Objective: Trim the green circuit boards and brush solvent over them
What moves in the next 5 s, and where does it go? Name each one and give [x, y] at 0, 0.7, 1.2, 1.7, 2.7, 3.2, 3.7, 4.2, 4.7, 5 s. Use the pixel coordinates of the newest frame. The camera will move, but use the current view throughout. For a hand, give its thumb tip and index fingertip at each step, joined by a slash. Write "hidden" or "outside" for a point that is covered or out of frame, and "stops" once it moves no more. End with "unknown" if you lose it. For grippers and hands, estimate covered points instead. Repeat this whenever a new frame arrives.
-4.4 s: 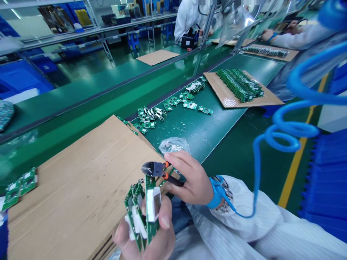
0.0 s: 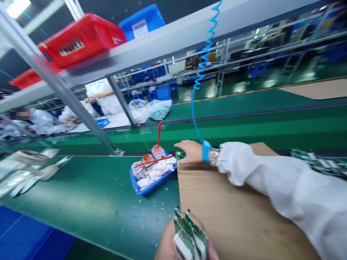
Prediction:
bunch of green circuit boards: [189, 235] [190, 219] [191, 207] [193, 190] [202, 173] [195, 176] [204, 181] [195, 182] [201, 180] hidden
small green circuit board: hidden hidden hidden hidden hidden hidden [211, 170] [210, 152] [214, 151] [217, 151]
right hand: [177, 163]/[174, 146] [209, 181]/[201, 171] [222, 202]/[218, 204] [192, 205]/[198, 196] [200, 147]/[200, 148] [197, 147]/[197, 146] [204, 178]/[207, 183] [205, 148]/[206, 149] [205, 161]/[207, 163] [229, 184]/[216, 186]

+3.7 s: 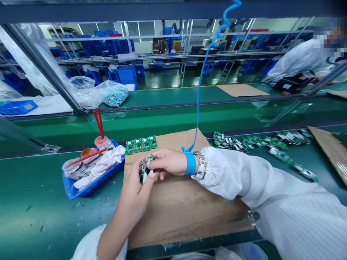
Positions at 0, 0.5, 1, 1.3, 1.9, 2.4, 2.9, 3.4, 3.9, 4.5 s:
bunch of green circuit boards: [144, 172] [137, 174] [142, 171] hidden hidden hidden hidden hidden hidden hidden
small green circuit board: [150, 160] [161, 141] stops
small green circuit board: hidden hidden hidden [151, 171] [149, 171] [171, 143] [167, 152] [166, 174] [159, 167] [166, 155]
left hand: [152, 170]/[149, 159] [145, 170]/[144, 164] [151, 170]/[146, 159] [153, 171]/[147, 155] [161, 172]/[152, 152] [164, 196]/[156, 169] [155, 177]/[152, 167] [170, 184]/[170, 180] [156, 174]/[151, 167] [157, 185]/[156, 178]
right hand: [145, 169]/[146, 173] [156, 138]/[157, 138] [150, 151]/[154, 153] [154, 174]/[152, 175] [157, 176]/[149, 157] [168, 138]/[173, 139] [167, 146]/[167, 145] [167, 167]/[161, 163] [162, 166]/[166, 166] [169, 146]/[173, 147]

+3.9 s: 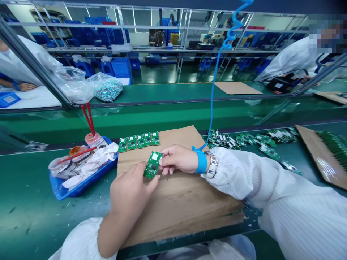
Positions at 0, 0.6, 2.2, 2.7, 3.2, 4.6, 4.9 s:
small green circuit board: [153, 165] [160, 153] [162, 137] [161, 136] hidden hidden hidden
stack of green circuit boards: hidden hidden hidden hidden [247, 137] [240, 139] [240, 140]
left hand: [150, 173]/[145, 166] [151, 184]/[150, 176] unknown
right hand: [156, 164]/[160, 164] [164, 143]/[168, 144] [157, 132]/[158, 129] [178, 132]/[176, 131] [263, 151]/[255, 148] [257, 144]/[251, 145] [257, 145]/[251, 146]

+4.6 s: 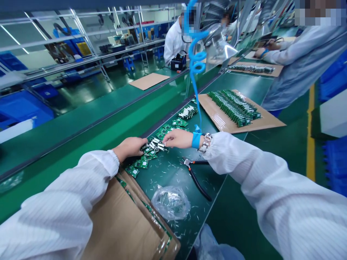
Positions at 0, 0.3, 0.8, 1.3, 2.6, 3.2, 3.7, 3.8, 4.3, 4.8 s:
stack of green circuit boards: [152, 147] [152, 148] [154, 145] [155, 144] [169, 170] [137, 159] [115, 178] [113, 178] [129, 207] [119, 200]
small green circuit board: hidden hidden hidden hidden hidden hidden hidden [154, 150] [139, 194] hidden
left hand: [144, 151]/[144, 146] [144, 152]/[145, 146] [148, 151]/[148, 147] [149, 151]/[149, 147] [168, 175]/[167, 169] [139, 163]/[135, 160] [125, 178]/[123, 175] [124, 176]/[123, 173] [136, 193]/[140, 180] [129, 188]/[125, 182]
right hand: [165, 144]/[164, 146] [166, 145]/[165, 147] [166, 146]/[164, 148] [168, 146]/[166, 148] [174, 168]/[169, 162] [159, 161]/[158, 155] [153, 158]/[154, 151] [153, 156]/[156, 150] [137, 179]/[133, 179] [131, 157]/[131, 151]

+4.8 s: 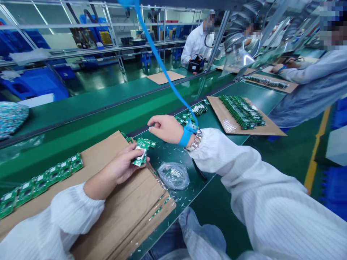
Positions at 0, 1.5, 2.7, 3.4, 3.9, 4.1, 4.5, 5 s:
stack of green circuit boards: [140, 155] [135, 160] [114, 157] [111, 190] [99, 186] [102, 193] [104, 194] [105, 196]
small green circuit board: hidden hidden [144, 137] [114, 190] hidden hidden hidden hidden
left hand: [146, 151]/[142, 147] [141, 157]/[140, 152] [117, 155]/[116, 152] [111, 181]/[123, 179] [109, 200]/[110, 184] [99, 208]/[103, 176] [107, 206]/[103, 173] [108, 209]/[104, 176]
right hand: [149, 130]/[148, 127] [135, 148]/[130, 141] [140, 136]/[142, 136] [113, 177]/[121, 180] [110, 185]/[112, 178] [121, 191]/[121, 184] [126, 200]/[125, 194] [115, 193]/[113, 183]

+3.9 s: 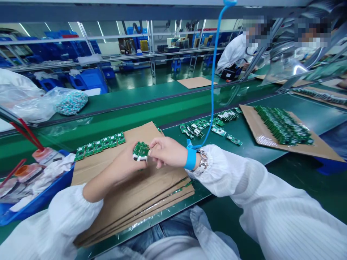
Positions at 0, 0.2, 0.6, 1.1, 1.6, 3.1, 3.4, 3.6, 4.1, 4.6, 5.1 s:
black and orange side cutters: hidden hidden hidden hidden hidden [222, 154] [247, 156] [224, 169] [211, 171] [206, 171] [206, 172]
stack of green circuit boards: [141, 152] [136, 162] [138, 163] [138, 165] [137, 162] hidden hidden [167, 162] [178, 164] [182, 169] [185, 170]
left hand: [147, 163]/[148, 154] [134, 171]/[138, 150] [139, 172]/[138, 148] [140, 174]/[139, 150] [141, 171]/[137, 148] unknown
right hand: [148, 153]/[150, 149] [154, 162]/[154, 158] [156, 170]/[155, 166] [148, 163]/[146, 157] [152, 161]/[149, 155] [221, 158]/[222, 159] [247, 176]/[230, 156] [230, 183]/[212, 172] [213, 190]/[215, 162] [212, 186]/[214, 164] [214, 186]/[216, 168]

